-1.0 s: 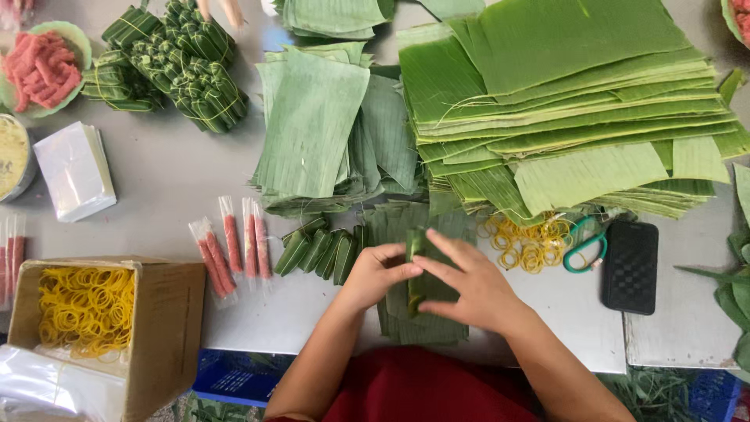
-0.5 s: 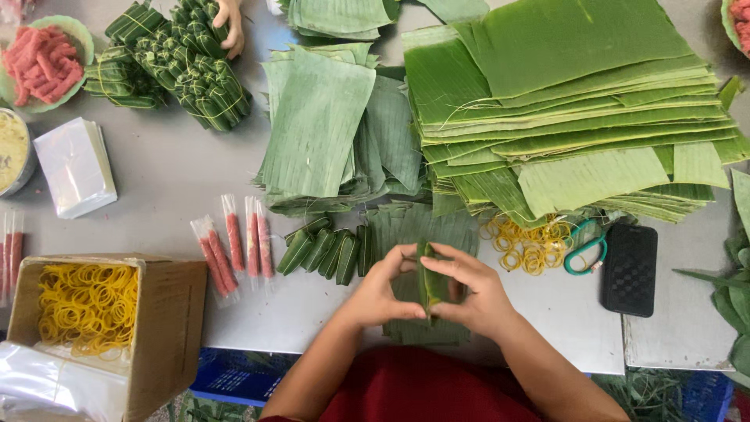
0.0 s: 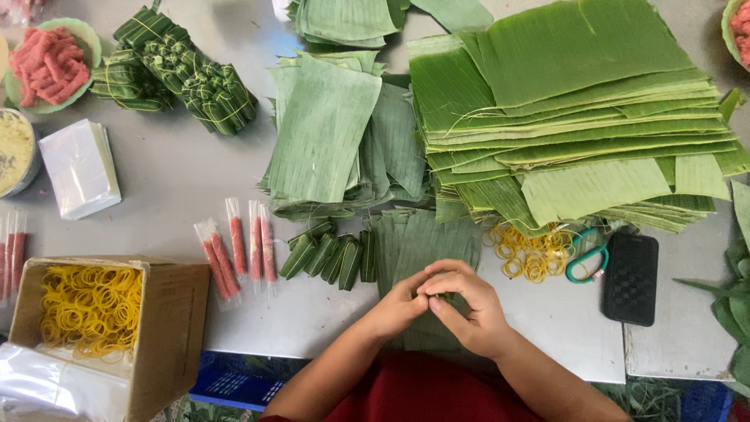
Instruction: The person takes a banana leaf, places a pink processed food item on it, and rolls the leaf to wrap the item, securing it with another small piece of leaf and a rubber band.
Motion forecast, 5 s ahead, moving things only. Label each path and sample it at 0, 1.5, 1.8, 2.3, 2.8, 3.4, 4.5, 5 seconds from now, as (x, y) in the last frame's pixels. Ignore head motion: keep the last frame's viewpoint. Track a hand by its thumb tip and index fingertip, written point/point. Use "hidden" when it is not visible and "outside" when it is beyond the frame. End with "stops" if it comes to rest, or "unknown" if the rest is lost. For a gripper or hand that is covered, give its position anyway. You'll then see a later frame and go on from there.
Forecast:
rolled banana leaf parcel: (436, 295) (439, 303) (440, 295) (421, 287) (441, 313) (366, 251) (392, 326) (323, 251)
yellow rubber band: hidden hidden (558, 250) (438, 278) (447, 287) (406, 292) (392, 326) hidden
left hand: (420, 299)/(445, 275) (443, 340)/(432, 268) (442, 334)/(432, 263) (417, 323)/(425, 259) (437, 342)/(431, 276) (381, 277)/(371, 234) (383, 368)/(398, 285) (323, 290)/(330, 245)
right hand: (430, 303)/(428, 291) (534, 240)/(538, 235) (539, 242)/(542, 238) (447, 280)/(441, 281) (469, 287)/(455, 293) (448, 345)/(440, 340) (451, 268)/(446, 280) (516, 94)/(525, 101)

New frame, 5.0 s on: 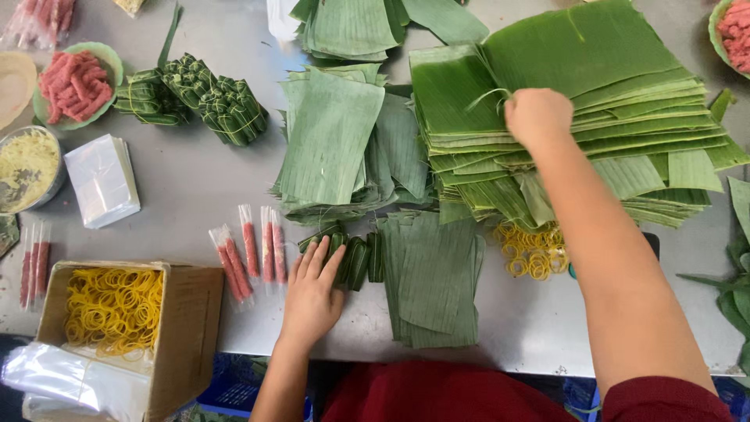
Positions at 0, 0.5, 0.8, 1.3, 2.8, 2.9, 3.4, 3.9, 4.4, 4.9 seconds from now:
large banana leaf sheet: (574, 53) (538, 100) (513, 141) (566, 98) (556, 110) stops
torn banana leaf strip: hidden hidden hidden (291, 223) (447, 270) (444, 268) (444, 269) (442, 265) (451, 267) (451, 267)
pink meat stick in plastic: (229, 272) (229, 272) (229, 272) (229, 272) (229, 272) (229, 272) (236, 248) (251, 257) (430, 286) (437, 287)
left hand: (332, 289)/(339, 245) (408, 209)/(389, 172) (413, 208)/(418, 182) (292, 226)/(302, 211) (430, 345)/(432, 307) (371, 308)/(374, 291) (242, 248)/(229, 255) (263, 254)/(252, 247) (422, 287)/(424, 275) (419, 283)/(423, 282)
right hand: (514, 101)/(524, 108) (693, 97)/(684, 83) (668, 116)/(665, 101) (657, 112)/(681, 108) (451, 297)/(436, 276) (438, 305)/(421, 284) (431, 311)/(419, 288) (423, 312)/(421, 284) (446, 307)/(435, 297) (457, 305)/(450, 294)

